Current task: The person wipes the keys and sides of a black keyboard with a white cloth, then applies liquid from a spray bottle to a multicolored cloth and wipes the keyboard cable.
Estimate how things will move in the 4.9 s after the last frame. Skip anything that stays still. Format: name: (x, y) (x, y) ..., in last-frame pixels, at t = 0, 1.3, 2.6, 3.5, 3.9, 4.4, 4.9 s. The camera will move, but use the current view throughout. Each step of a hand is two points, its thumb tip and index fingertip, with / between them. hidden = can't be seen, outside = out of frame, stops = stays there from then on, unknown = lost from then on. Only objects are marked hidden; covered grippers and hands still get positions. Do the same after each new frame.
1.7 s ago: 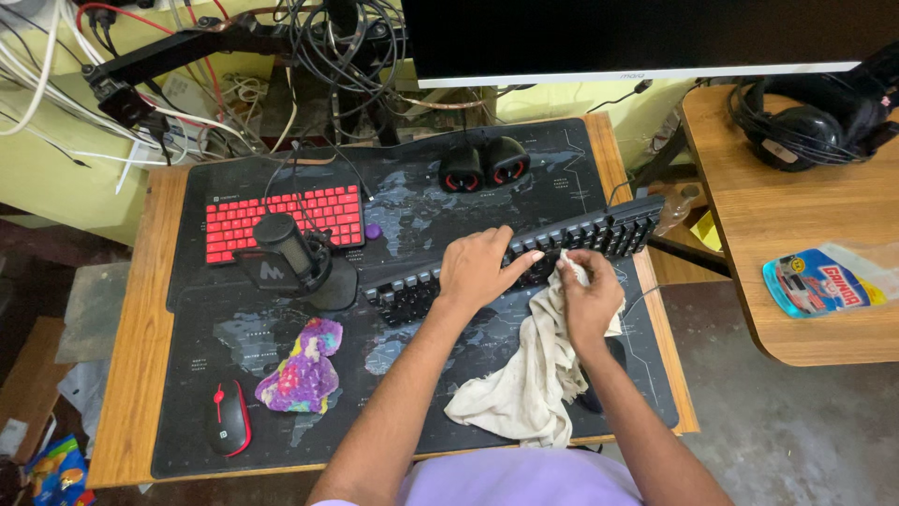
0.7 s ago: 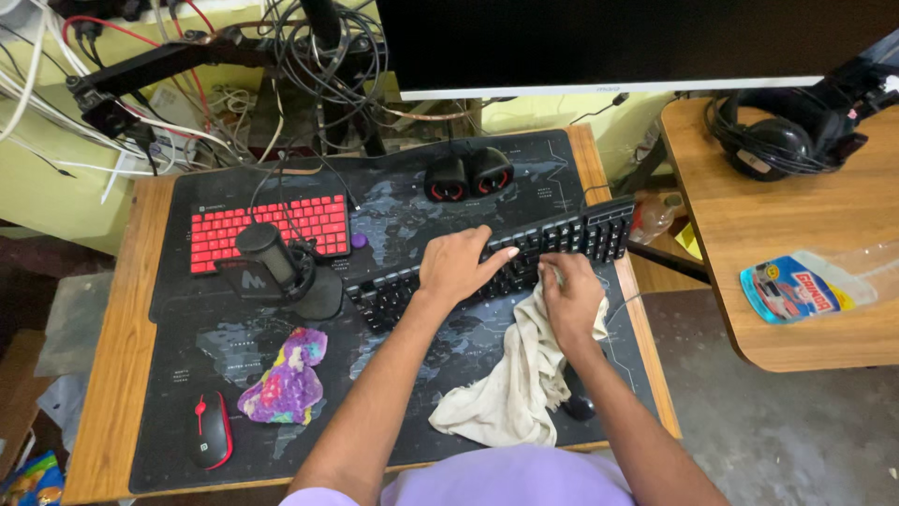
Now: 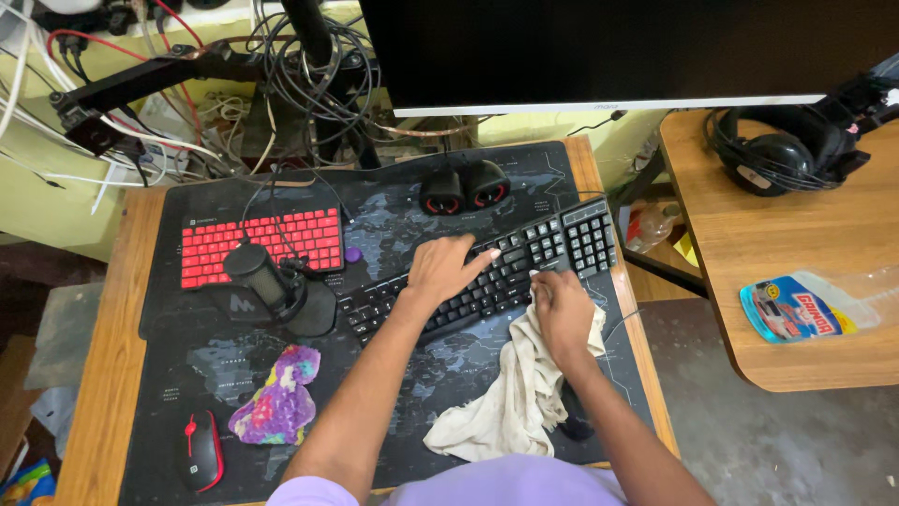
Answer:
black keyboard: (480, 277) (495, 296) stops
white cloth: (513, 394) (524, 373) (512, 394) (510, 396) (505, 392) (499, 402) (520, 383)
left hand: (495, 253)/(467, 253) (497, 268)/(480, 246) (476, 342)/(439, 269) (479, 342)/(443, 266) (476, 342)/(442, 264) (461, 346)/(444, 266) (455, 348)/(449, 264)
right hand: (538, 282)/(537, 276) (589, 276)/(589, 273) (521, 315)/(514, 306) (506, 316)/(502, 310) (522, 300)/(521, 277) (483, 329)/(478, 316) (591, 287)/(594, 273)

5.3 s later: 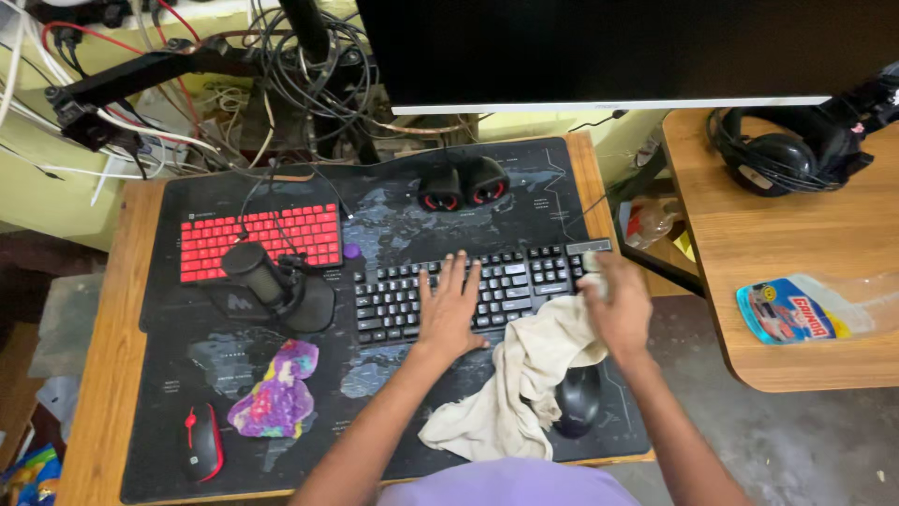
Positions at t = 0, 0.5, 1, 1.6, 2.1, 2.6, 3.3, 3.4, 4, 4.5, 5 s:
white cloth: (517, 382) (529, 382) (530, 363) (451, 365) (405, 363) (210, 372) (249, 351) stops
multicolored purple cloth: (275, 395) (275, 395) (275, 395) (275, 395) (275, 395) (275, 395) (291, 356) (294, 354) (360, 352) (426, 354) (412, 332)
left hand: (483, 347)/(473, 263) (505, 324)/(499, 274) (508, 341)/(498, 344) (435, 336)/(417, 323) (367, 365)/(363, 339) (92, 362)/(103, 344) (249, 363)/(242, 343) (294, 362)/(287, 336) (336, 355)/(327, 354) (379, 332)/(376, 344) (404, 351)/(398, 313)
right hand: (590, 286)/(601, 259) (643, 312)/(645, 299) (605, 282)/(589, 306) (447, 335)/(440, 317) (394, 348)/(396, 327) (344, 372)/(318, 352) (335, 364)/(335, 359) (339, 361)/(339, 350) (408, 344)/(425, 335) (447, 332)/(454, 335) (430, 339)/(432, 327)

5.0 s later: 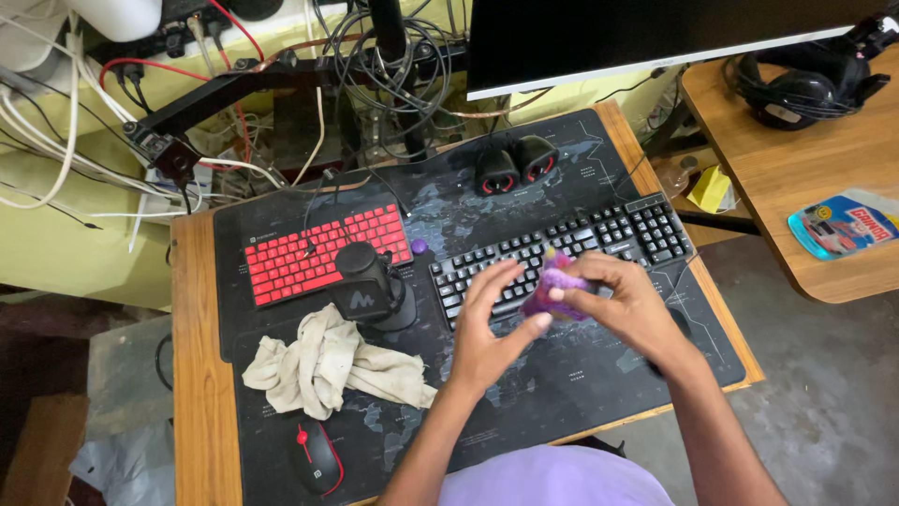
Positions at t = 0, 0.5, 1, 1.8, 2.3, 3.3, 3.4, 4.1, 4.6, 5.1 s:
multicolored purple cloth: (558, 288) (579, 302) (670, 272) (885, 212) (889, 201) (696, 259) (650, 264) (586, 309) (580, 317) (577, 319)
spray bottle with blue trigger: (847, 225) (847, 225) (847, 225) (847, 225) (806, 220) (676, 282) (653, 281) (599, 288) (596, 288) (594, 275)
left hand: (537, 314)/(520, 281) (572, 304)/(571, 306) (653, 255)/(661, 268) (879, 183)/(868, 192) (891, 174)/(879, 173) (654, 229)/(656, 221) (606, 241)/(609, 230) (530, 284)/(536, 267) (524, 291)/(531, 272) (520, 294)/(528, 281)
right hand: (560, 297)/(555, 287) (606, 256)/(601, 263) (707, 239)/(693, 238) outside (893, 178)/outside (781, 275)/(748, 201) (735, 287)/(697, 219) (616, 317)/(610, 288) (601, 321)/(608, 295) (598, 318)/(614, 291)

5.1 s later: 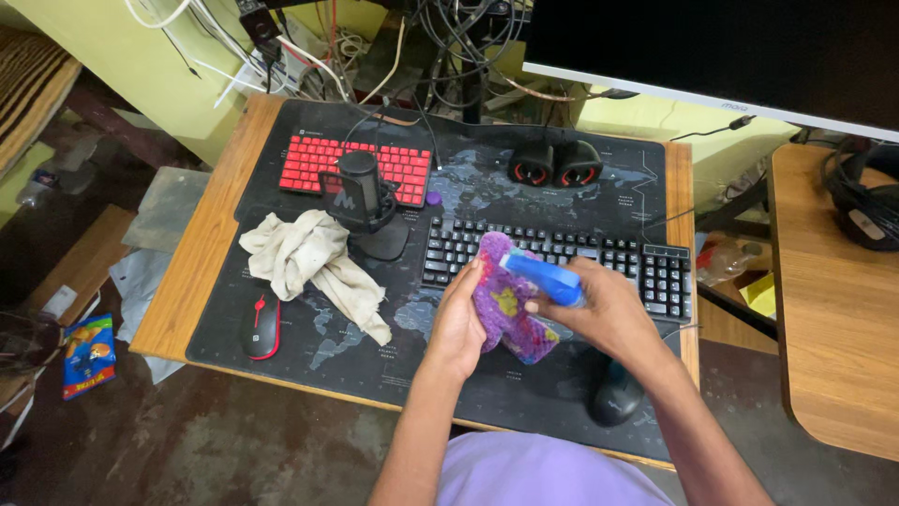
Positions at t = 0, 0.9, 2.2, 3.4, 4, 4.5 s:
spray bottle with blue trigger: (583, 306) (597, 304) (611, 297) (615, 305) (613, 307) (628, 304)
left hand: (475, 264)/(489, 257) (482, 267)/(498, 259) (482, 260)/(502, 254) (456, 252)/(496, 247) stops
right hand: (528, 311)/(559, 298) (540, 311)/(555, 288) (550, 298)/(563, 272) (552, 311)/(567, 284) (547, 310)/(562, 275) (560, 302)/(580, 277)

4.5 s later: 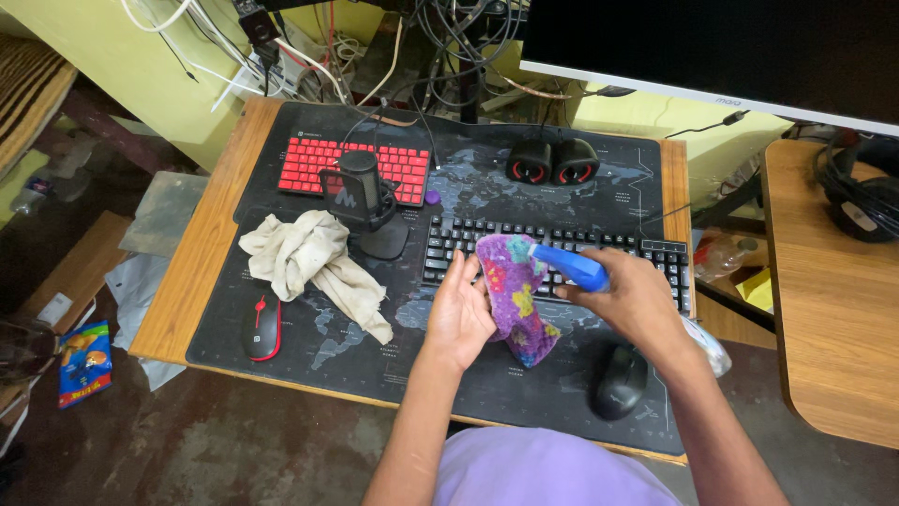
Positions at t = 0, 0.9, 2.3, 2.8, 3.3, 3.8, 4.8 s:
multicolored purple cloth: (515, 298) (549, 289) (742, 328) (734, 334) (718, 345) (693, 320) (610, 352)
spray bottle with blue trigger: (628, 298) (661, 296) outside (869, 346) stops
left hand: (455, 250)/(496, 244) (506, 245)/(542, 244) (714, 271)/(745, 286) (707, 275)/(740, 292) (690, 290)/(718, 304) (663, 304)/(675, 316) (571, 326)/(567, 321)
right hand: (560, 296)/(579, 271) (620, 269)/(645, 244) outside outside (753, 306)/(768, 281) (747, 261)/(745, 267) (708, 324)/(701, 311)

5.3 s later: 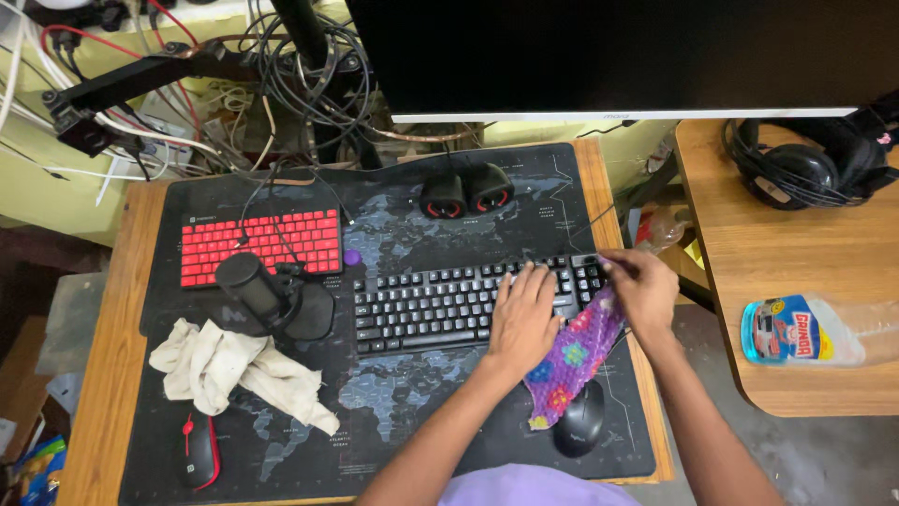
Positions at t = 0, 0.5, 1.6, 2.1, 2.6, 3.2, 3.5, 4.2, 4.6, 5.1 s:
multicolored purple cloth: (576, 351) (573, 350) (583, 349) (588, 343) (587, 340) (588, 339) (590, 338) (588, 342) stops
left hand: (558, 319)/(551, 278) (573, 318)/(536, 247) (571, 315)/(538, 251) (571, 316)/(537, 251) (569, 316)/(538, 251) (571, 317)/(537, 255) stops
right hand: (612, 265)/(611, 250) (606, 254)/(599, 247) (585, 245)/(575, 243) (603, 244)/(596, 243) (597, 242)/(586, 243) (585, 250)/(586, 245) (609, 252)/(593, 245) (606, 259)/(592, 257) (607, 256)/(593, 254) (576, 257)/(570, 250)

